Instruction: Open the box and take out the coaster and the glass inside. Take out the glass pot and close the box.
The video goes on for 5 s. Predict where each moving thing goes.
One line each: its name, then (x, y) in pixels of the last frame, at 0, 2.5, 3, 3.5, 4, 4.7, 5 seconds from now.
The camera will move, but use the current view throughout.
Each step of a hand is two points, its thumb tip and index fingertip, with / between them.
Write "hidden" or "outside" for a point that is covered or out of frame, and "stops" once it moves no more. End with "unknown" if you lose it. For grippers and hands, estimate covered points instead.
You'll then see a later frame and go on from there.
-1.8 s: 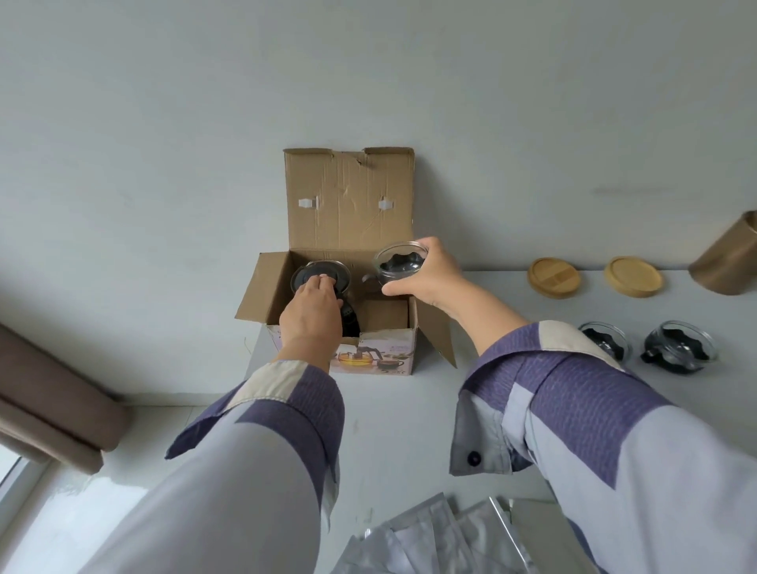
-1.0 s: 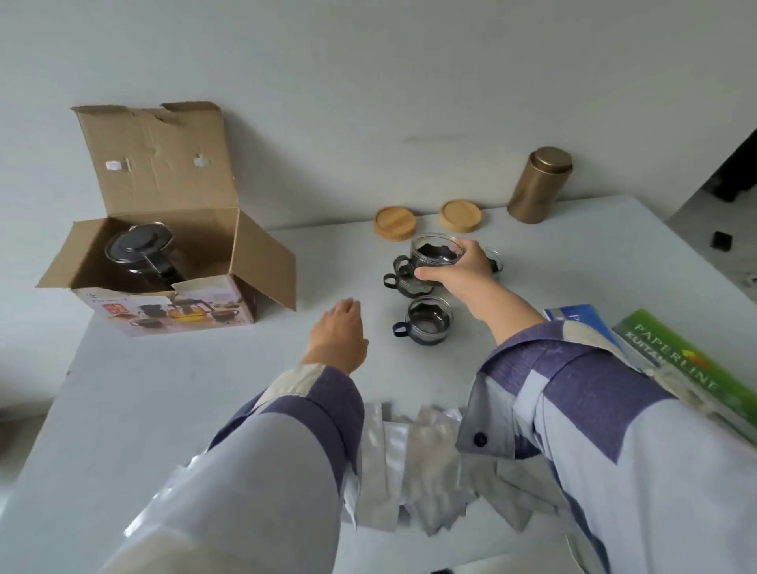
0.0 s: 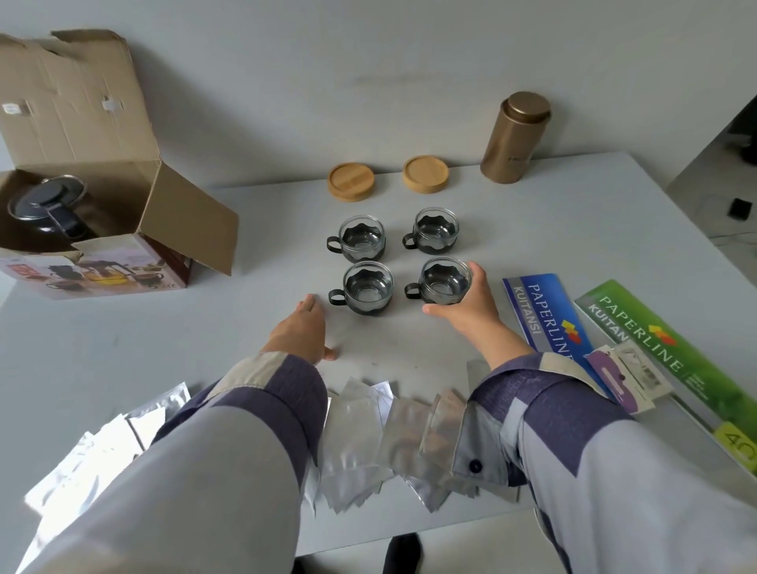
red cardboard tea set box: (89, 225) (118, 231) (107, 230) (105, 229) (110, 229) (75, 233) (55, 230)
glass teapot with black lid and handle: (56, 211) (132, 121) (235, 186) (250, 194) stops
left hand: (335, 354)/(310, 292) (25, 271)/(17, 247) (19, 255)/outside (6, 242)/outside (8, 244)/outside outside outside
right hand: (422, 310)/(465, 265) (120, 111)/(153, 137) (230, 190)/(253, 199) (237, 200)/(263, 210) (193, 244)/(214, 244) (167, 235)/(200, 235) (101, 181)/(126, 168)

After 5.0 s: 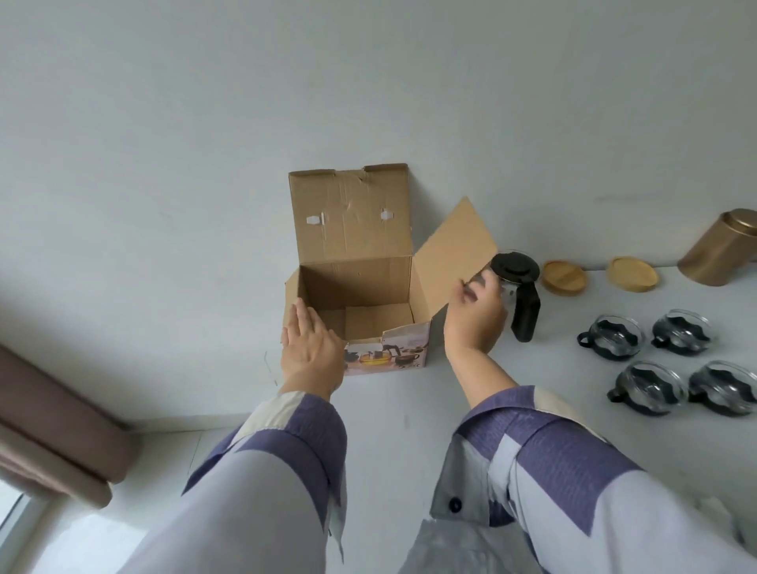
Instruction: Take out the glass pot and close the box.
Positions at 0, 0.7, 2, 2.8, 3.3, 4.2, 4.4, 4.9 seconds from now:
left hand: (326, 327)/(304, 303) (279, 278)/(279, 262) (304, 303)/(264, 267) (291, 313)/(295, 311) (296, 302)/(301, 291) (313, 320)/(323, 296) (312, 320)/(323, 295) (320, 318)/(326, 298)
right hand: (462, 281)/(476, 270) (394, 324)/(393, 298) (429, 280)/(415, 247) (422, 316)/(411, 294) (426, 308)/(416, 286) (375, 341)/(368, 327) (378, 336)/(370, 323) (379, 325)/(379, 327)

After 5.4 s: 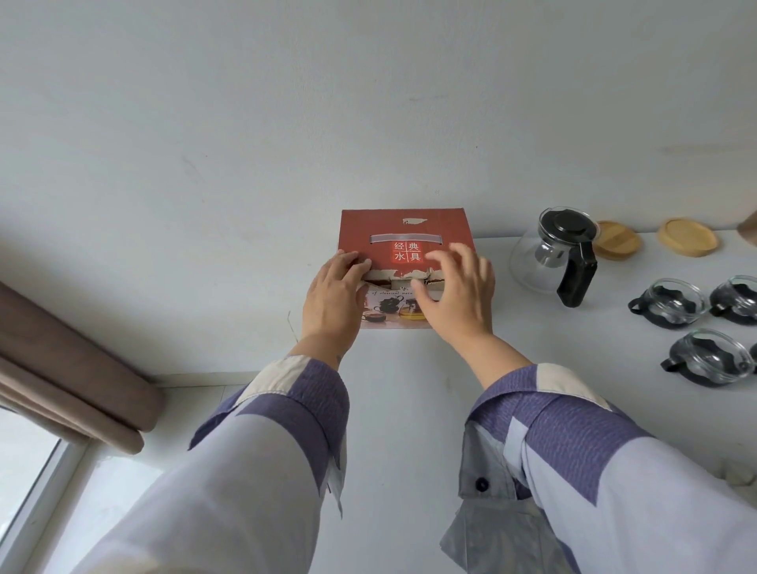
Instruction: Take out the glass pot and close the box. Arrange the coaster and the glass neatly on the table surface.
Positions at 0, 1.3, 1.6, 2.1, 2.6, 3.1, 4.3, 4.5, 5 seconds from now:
red cardboard tea set box: (406, 267) (395, 238) (388, 239) stops
round wooden coaster: (616, 239) (616, 239) (616, 239) (616, 239) (616, 239) (616, 236) (627, 275) (635, 275) (663, 276)
left hand: (362, 282)/(364, 256) (381, 242)/(378, 188) (503, 287)/(507, 261) (642, 351)/(623, 313) (640, 362)/(606, 288) (632, 359)/(600, 288) (620, 360)/(591, 291) (618, 360)/(590, 290) (623, 359)/(597, 298)
right hand: (419, 279)/(431, 260) (490, 243)/(479, 253) (595, 273)/(573, 268) (730, 310)/(696, 299) (684, 271)/(670, 259) (605, 250)/(623, 238) (621, 291)/(638, 259) (637, 272)/(647, 259) (702, 346)/(725, 301)

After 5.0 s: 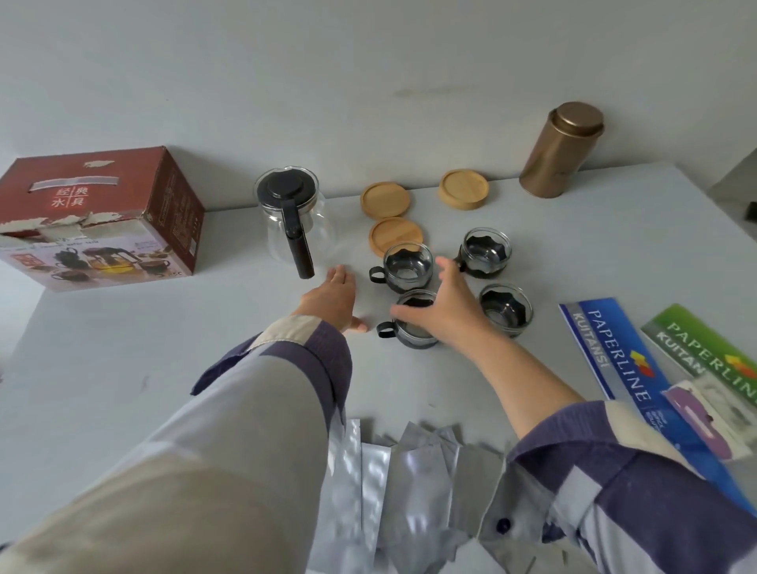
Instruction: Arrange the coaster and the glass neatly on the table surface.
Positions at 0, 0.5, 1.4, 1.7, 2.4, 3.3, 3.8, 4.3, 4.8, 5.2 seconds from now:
glass cup with black handle: (416, 320) (421, 317) (403, 190) (393, 186) stops
glass cup with black handle: (407, 267) (407, 267) (407, 267) (407, 267) (407, 267) (407, 263) (400, 217) (397, 224) (397, 231) (399, 232)
left hand: (362, 327)/(346, 264) (363, 326)/(344, 268) (364, 324)/(345, 264) (364, 326)/(348, 266) (358, 327)/(343, 268) (360, 326)/(342, 267) (361, 324)/(345, 266) (360, 324)/(344, 266) (358, 325)/(342, 268) (380, 307)/(381, 268)
right hand: (390, 309)/(436, 258) (399, 337)/(434, 301) (385, 206)/(416, 178) (374, 200)/(405, 174) (380, 211)/(424, 181) (389, 284)/(420, 251) (384, 234)/(413, 208) (381, 251)/(426, 203) (384, 261)/(425, 213) (454, 226)/(463, 189)

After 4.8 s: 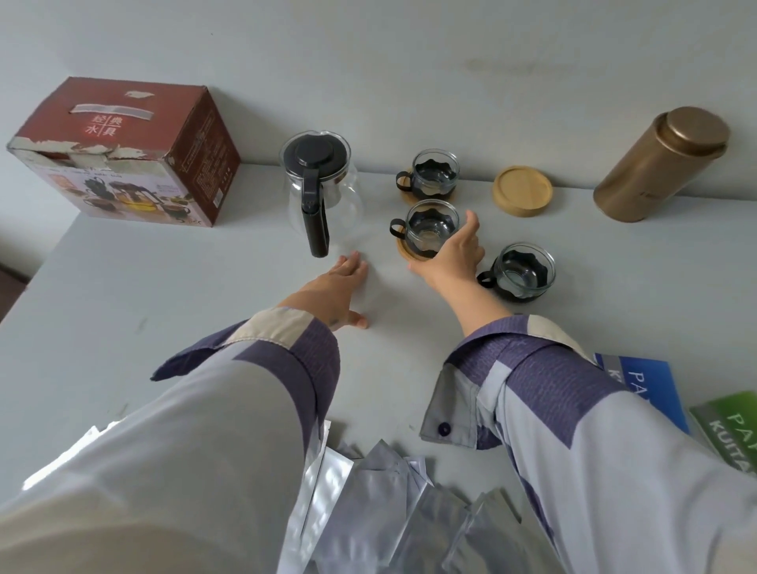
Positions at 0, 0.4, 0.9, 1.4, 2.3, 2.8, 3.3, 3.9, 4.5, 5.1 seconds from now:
glass cup with black handle: (515, 348) (515, 348) (515, 348) (515, 348) (515, 348) (515, 348) (523, 347) (601, 252) (537, 183) (536, 180)
round wooden coaster: (523, 189) (523, 189) (523, 189) (529, 187) (543, 240) (559, 248) stops
left hand: (363, 322)/(362, 256) (389, 310)/(402, 267) (465, 354)/(468, 270) (462, 351)/(467, 271) (461, 351)/(468, 272) (463, 355)/(471, 272) (470, 359)/(471, 276) (484, 313)/(474, 275) (487, 314)/(469, 277) (491, 315)/(472, 274)
right hand: (408, 259)/(468, 214) (494, 240)/(517, 197) (534, 219)/(552, 199) (509, 199)/(537, 186) (546, 260)/(550, 230) (582, 304)/(582, 256) (508, 384)/(545, 318) (574, 279)/(610, 236) (512, 203)/(537, 180) (540, 247)/(565, 225)

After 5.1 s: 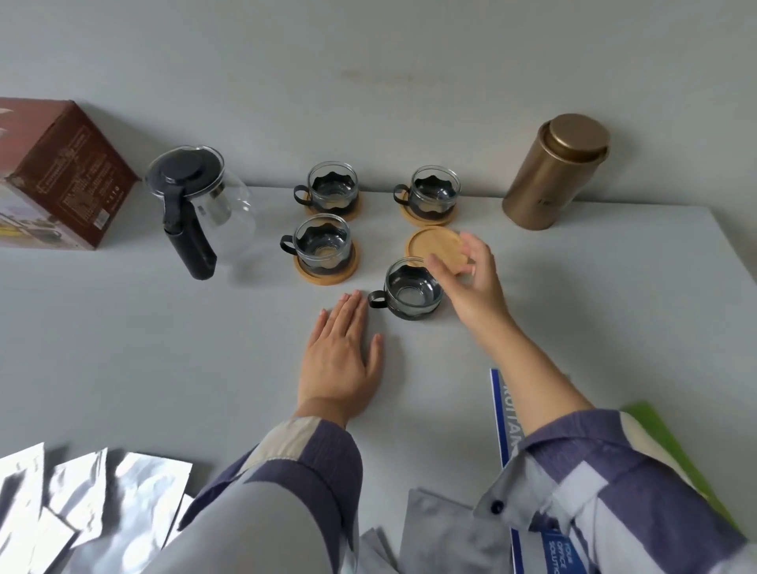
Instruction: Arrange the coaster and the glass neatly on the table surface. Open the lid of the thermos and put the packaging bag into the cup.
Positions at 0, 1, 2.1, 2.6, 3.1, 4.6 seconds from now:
glass cup with black handle: (413, 289) (446, 232) (431, 236) stops
round bronze canister lid: (577, 136) (577, 136) (577, 136) (577, 136) (562, 135) (537, 255)
left hand: (379, 331)/(363, 288) (382, 330)/(364, 289) (379, 333)/(363, 292) (493, 202)/(489, 157) (590, 172)/(542, 132) (577, 183)/(538, 137)
right hand: (425, 258)/(458, 234) (417, 250)/(457, 220) (444, 298)/(485, 244) (587, 174)/(586, 149) (552, 134)/(553, 104) (525, 266)/(552, 253)

